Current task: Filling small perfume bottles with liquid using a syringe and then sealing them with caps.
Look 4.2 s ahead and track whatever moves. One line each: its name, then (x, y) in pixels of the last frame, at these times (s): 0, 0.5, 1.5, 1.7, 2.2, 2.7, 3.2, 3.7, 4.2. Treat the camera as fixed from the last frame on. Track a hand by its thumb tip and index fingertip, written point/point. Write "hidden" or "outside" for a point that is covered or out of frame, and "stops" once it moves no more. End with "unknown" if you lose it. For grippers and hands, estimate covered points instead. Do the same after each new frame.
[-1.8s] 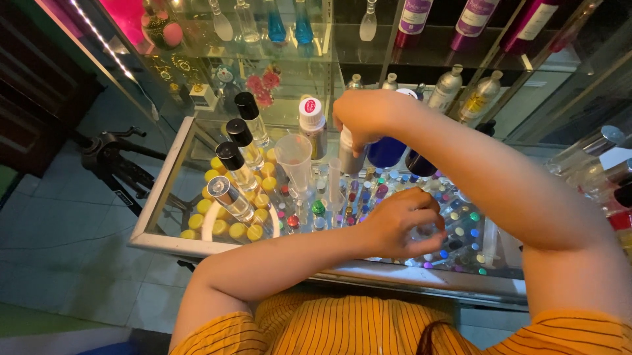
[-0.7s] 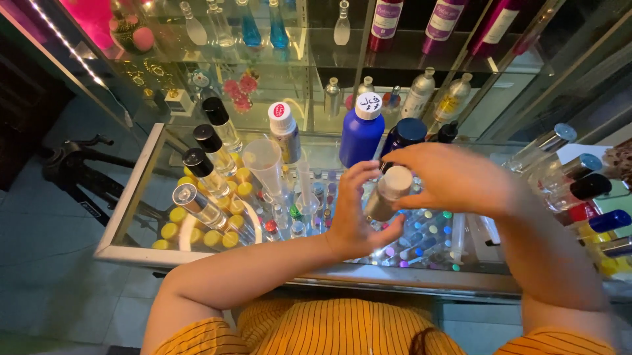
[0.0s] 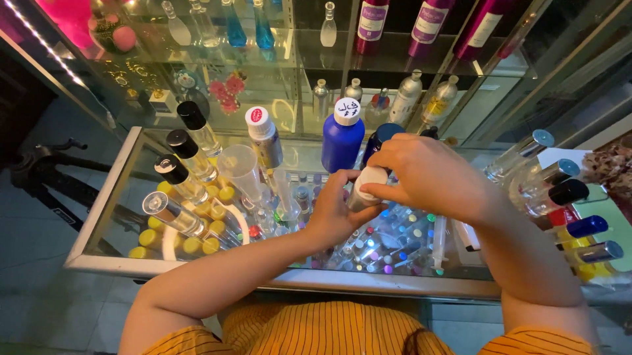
plain white screw cap: (372, 179) (374, 182) (372, 178) (377, 174) (396, 187) (394, 192) (391, 198) stops
right hand: (364, 188)/(373, 174) (376, 193)/(370, 179) (378, 190)/(362, 176) (388, 193)/(365, 172) (397, 195)/(403, 179) (386, 206)/(395, 196) (378, 171)/(380, 149) (359, 186)/(362, 170) (357, 187)/(365, 176)

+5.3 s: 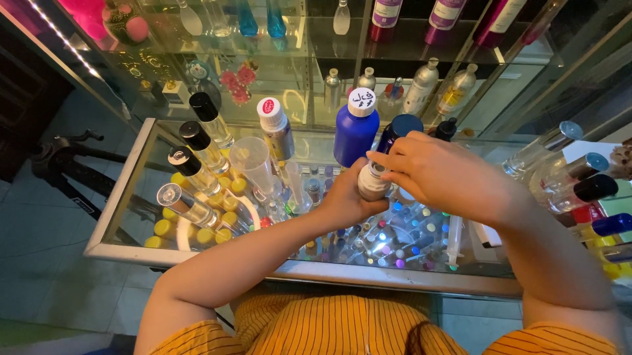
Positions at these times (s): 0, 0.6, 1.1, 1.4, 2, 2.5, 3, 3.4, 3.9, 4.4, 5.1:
translucent inner bottle plug: (378, 168) (377, 172) (398, 162) (412, 155) (425, 177) (434, 193) stops
clear syringe with needle: (454, 240) (454, 240) (454, 240) (454, 240) (454, 240) (454, 240) (450, 246) (559, 208) (413, 136) (411, 129) (414, 128)
left hand: (387, 202)/(379, 180) (389, 203)/(380, 177) (388, 202)/(379, 180) (387, 202)/(375, 179) (382, 201)/(369, 167) (388, 200)/(373, 167) (393, 200)/(374, 165) (389, 197)/(374, 165) (395, 203)/(369, 158) (348, 221)/(299, 194) (318, 199)/(286, 167)
right hand: (385, 177)/(381, 167) (381, 181)/(377, 172) (370, 175)/(377, 170) (406, 175)/(397, 136) (391, 203)/(404, 199) (483, 235)/(442, 224) (469, 249)/(448, 227) (545, 202)/(552, 171) (419, 129)/(398, 124) (428, 105)/(392, 90) (422, 111)/(393, 117)

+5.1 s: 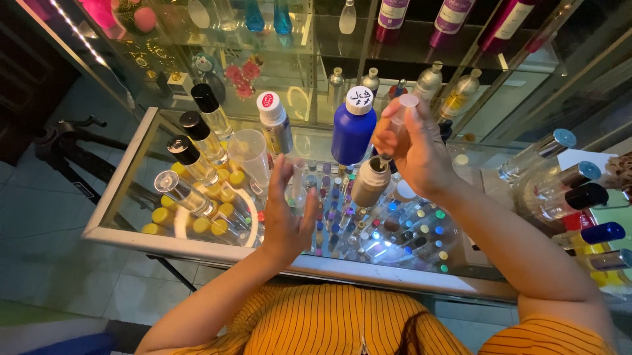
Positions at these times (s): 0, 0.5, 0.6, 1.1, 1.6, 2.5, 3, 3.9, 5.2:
clear syringe with needle: (397, 123) (406, 120) (409, 118) (418, 114) (428, 114) (471, 96) (469, 99) (465, 92) (466, 93)
narrow plastic graduated cylinder: (297, 181) (349, 162) (350, 160) (349, 160) (348, 164) (346, 167) stops
left hand: (311, 193)/(281, 160) (352, 166)/(356, 143) (354, 160)/(358, 139) (346, 158)/(358, 149) (351, 163)/(359, 156) (355, 168)/(359, 162) (352, 173)/(355, 162) (352, 174)/(355, 167) (353, 173)/(354, 168)
right hand: (415, 110)/(387, 116) (432, 104)/(393, 131) (436, 104)/(395, 132) (453, 100)/(405, 134) (478, 90)/(420, 128) (571, 53)/(497, 102) (558, 59)/(494, 108) (548, 54)/(488, 106) (546, 58)/(488, 109)

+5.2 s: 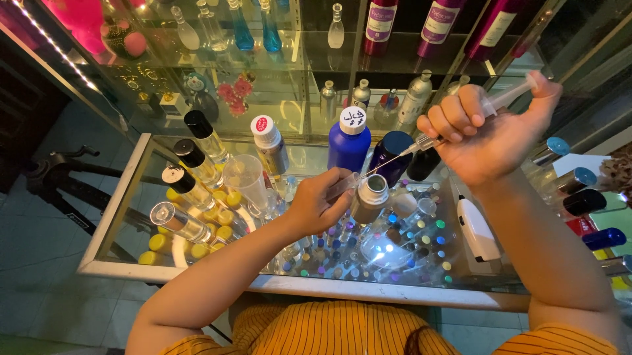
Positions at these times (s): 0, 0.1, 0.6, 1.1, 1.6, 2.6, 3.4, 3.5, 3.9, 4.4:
clear syringe with needle: (460, 121) (459, 121) (455, 122) (453, 123) (450, 123) stops
right hand: (535, 78)/(482, 128) (533, 79)/(481, 126) (526, 80)/(478, 128) (521, 82)/(474, 129) (515, 82)/(474, 129) (509, 85)/(471, 129) (504, 88)/(472, 128) (503, 89)/(471, 129) (501, 89)/(470, 129) (498, 90)/(470, 129)

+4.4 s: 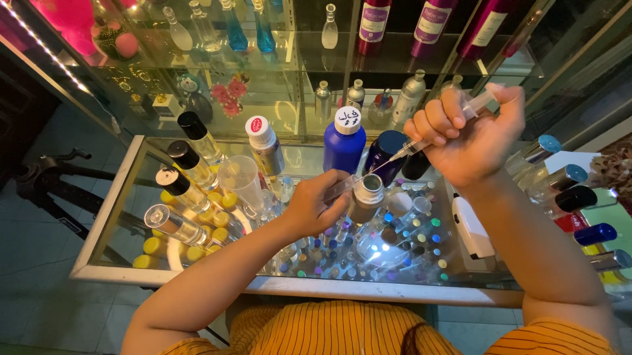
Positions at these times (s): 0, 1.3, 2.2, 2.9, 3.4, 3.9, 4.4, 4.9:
clear syringe with needle: (442, 125) (455, 123) (483, 278) (442, 149) (385, 166) stops
narrow plastic graduated cylinder: (339, 188) (337, 187) (327, 174) (315, 165) (310, 173) (340, 270) (430, 186) (440, 96)
left hand: (348, 195)/(350, 188) (347, 193)/(349, 185) (337, 177)/(342, 169) (321, 163)/(335, 168) (321, 168)/(331, 165) (339, 278)/(360, 272) (283, 212)/(223, 189) (264, 184)/(214, 157)
right hand: (491, 89)/(464, 127) (512, 90)/(479, 130) (481, 298)/(464, 286) (495, 125)/(437, 154) (370, 158)/(370, 150) (351, 288)/(350, 247) (415, 211)/(400, 197) (436, 126)/(439, 99)

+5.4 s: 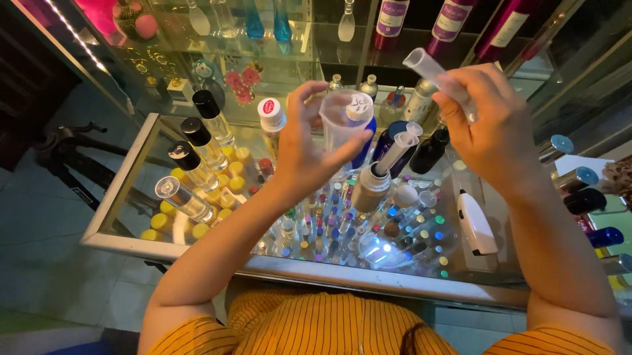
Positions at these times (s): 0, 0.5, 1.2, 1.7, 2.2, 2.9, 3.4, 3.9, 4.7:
narrow plastic graduated cylinder: (442, 81) (404, 101) (387, 112) (386, 113) stops
conical plastic measuring cup: (345, 123) (334, 129) (345, 137) stops
left hand: (369, 138)/(329, 85) (354, 143)/(329, 104) (359, 151)/(343, 111) (361, 153)/(342, 114) stops
right hand: (439, 95)/(444, 78) (411, 108)/(422, 97) (406, 114)/(408, 99) (403, 110)/(408, 100) (404, 112)/(407, 101) (405, 111)/(408, 99) (406, 106)/(408, 99) (411, 99)/(407, 104) (411, 100)/(402, 101)

